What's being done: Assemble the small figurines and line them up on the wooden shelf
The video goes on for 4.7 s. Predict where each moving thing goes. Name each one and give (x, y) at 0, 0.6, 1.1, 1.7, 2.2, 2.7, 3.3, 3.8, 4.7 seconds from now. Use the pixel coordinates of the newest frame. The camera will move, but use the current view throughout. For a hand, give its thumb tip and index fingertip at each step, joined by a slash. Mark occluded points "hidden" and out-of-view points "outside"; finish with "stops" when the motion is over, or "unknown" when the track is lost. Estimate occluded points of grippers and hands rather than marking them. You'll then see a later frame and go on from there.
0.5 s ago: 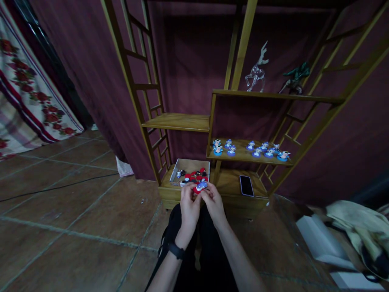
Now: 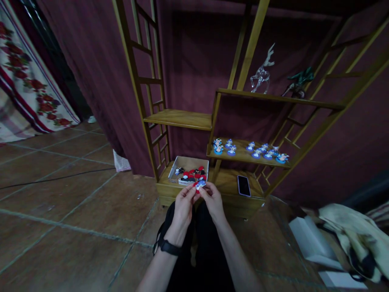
white and purple figurine with red base: (200, 186) (197, 189) (198, 188) (199, 187) (199, 187) (202, 184) (204, 182) (207, 184) (217, 182)
left hand: (196, 189)/(194, 184) (196, 191)/(195, 189) (195, 189)/(194, 189) (197, 188)/(195, 187) (198, 189)/(197, 185) (199, 187)/(196, 183) (201, 185)/(198, 180) (204, 189)/(204, 184) (213, 185)/(212, 180)
right hand: (202, 189)/(202, 184) (201, 191)/(201, 189) (202, 190)/(201, 189) (203, 188)/(202, 188) (204, 188)/(203, 188) (204, 189)/(203, 185) (204, 186)/(204, 184) (213, 189)/(211, 188) (221, 180)/(220, 175)

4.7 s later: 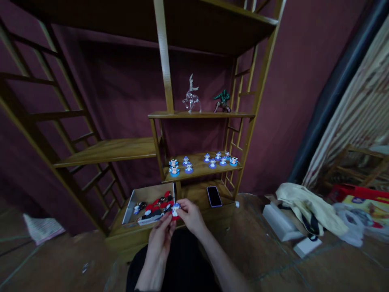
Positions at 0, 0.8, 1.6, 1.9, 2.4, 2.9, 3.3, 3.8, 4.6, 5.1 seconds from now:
white and purple figurine with red base: (176, 212) (162, 216) (159, 221) (160, 221) (160, 220) (158, 222) (157, 221) (155, 222) (152, 224) (156, 223)
left hand: (173, 217)/(170, 212) (160, 225)/(158, 219) (156, 233)/(151, 222) (157, 232)/(151, 222) (159, 231)/(150, 222) (155, 231)/(153, 223) (157, 231)/(154, 227) (153, 231)/(152, 225) (155, 231)/(152, 227) (162, 229)/(153, 225)
right hand: (178, 208)/(176, 203) (165, 217)/(165, 208) (162, 226)/(159, 216) (163, 224)/(160, 216) (162, 223)/(161, 214) (164, 220)/(163, 211) (163, 225)/(162, 218) (162, 230)/(159, 221) (163, 231)/(155, 225) (162, 233)/(161, 222)

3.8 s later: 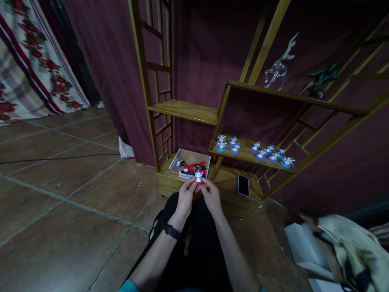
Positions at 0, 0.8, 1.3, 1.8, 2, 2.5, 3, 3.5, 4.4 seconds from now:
right hand: (202, 186)/(201, 179) (204, 187)/(200, 180) (204, 188)/(204, 180) (203, 187)/(203, 180) (202, 185)/(205, 177) (202, 182)/(203, 174) (201, 183)/(201, 174) (204, 186)/(202, 180) (210, 185)/(210, 177)

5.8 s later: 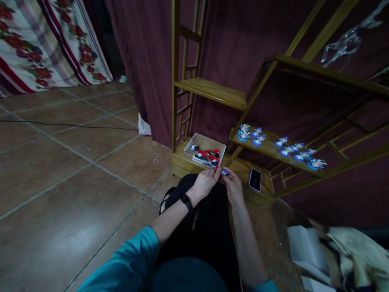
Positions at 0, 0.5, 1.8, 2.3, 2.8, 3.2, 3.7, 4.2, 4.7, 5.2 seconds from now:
white and purple figurine with red base: (224, 171) (219, 170) (276, 133) (269, 133) (268, 136) stops
right hand: (223, 175)/(225, 168) (225, 172)/(225, 166) (282, 133)/(279, 129) (271, 135)/(268, 128) (274, 147)/(271, 141) (262, 160)/(258, 156) (208, 159)/(205, 158) (201, 147)/(197, 145) (206, 144)/(202, 142) (200, 151)/(201, 149)

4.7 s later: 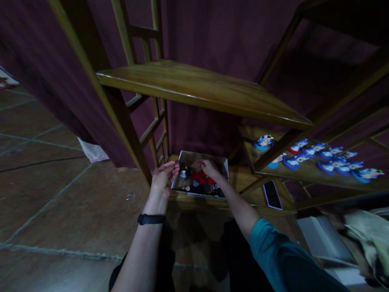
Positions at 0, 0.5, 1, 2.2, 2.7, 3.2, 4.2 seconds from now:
left hand: (175, 167)/(174, 163) (178, 167)/(178, 163) (180, 167)/(180, 163) (179, 166)/(179, 163) (178, 167)/(179, 163) (179, 167)/(179, 163) (193, 173)/(192, 169)
right hand: (202, 166)/(196, 163) (197, 178)/(196, 174) (201, 172)/(200, 169) (220, 187)/(218, 188) (217, 174)/(212, 174) (217, 188)/(214, 187) (197, 177)/(192, 175)

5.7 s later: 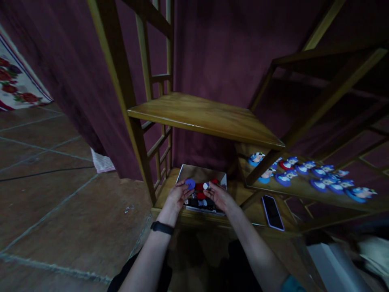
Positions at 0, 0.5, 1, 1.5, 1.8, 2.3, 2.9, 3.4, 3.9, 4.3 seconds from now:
small white and purple figurine: (207, 187) (205, 184) (206, 183) (205, 183) (205, 184) (205, 184) (206, 185) (205, 186) (201, 184) (199, 183)
round purple figurine base: (190, 184) (197, 184) (199, 183) (199, 185) (199, 185) (200, 184) (201, 184) (200, 186) (197, 185) (198, 189)
left hand: (190, 187)/(188, 181) (198, 187)/(197, 182) (201, 186)/(200, 183) (201, 187)/(200, 184) (201, 187)/(200, 185) (202, 187)/(201, 185) (202, 187)/(201, 185) (201, 188)/(200, 186) (197, 184)/(195, 185) (198, 186)/(195, 186)
right hand: (209, 183)/(209, 184) (205, 185)/(205, 181) (205, 184)/(205, 180) (204, 186)/(204, 181) (204, 187)/(204, 182) (204, 186)/(204, 183) (204, 186)/(204, 183) (203, 188)/(202, 183) (201, 187)/(201, 180) (201, 187)/(200, 183)

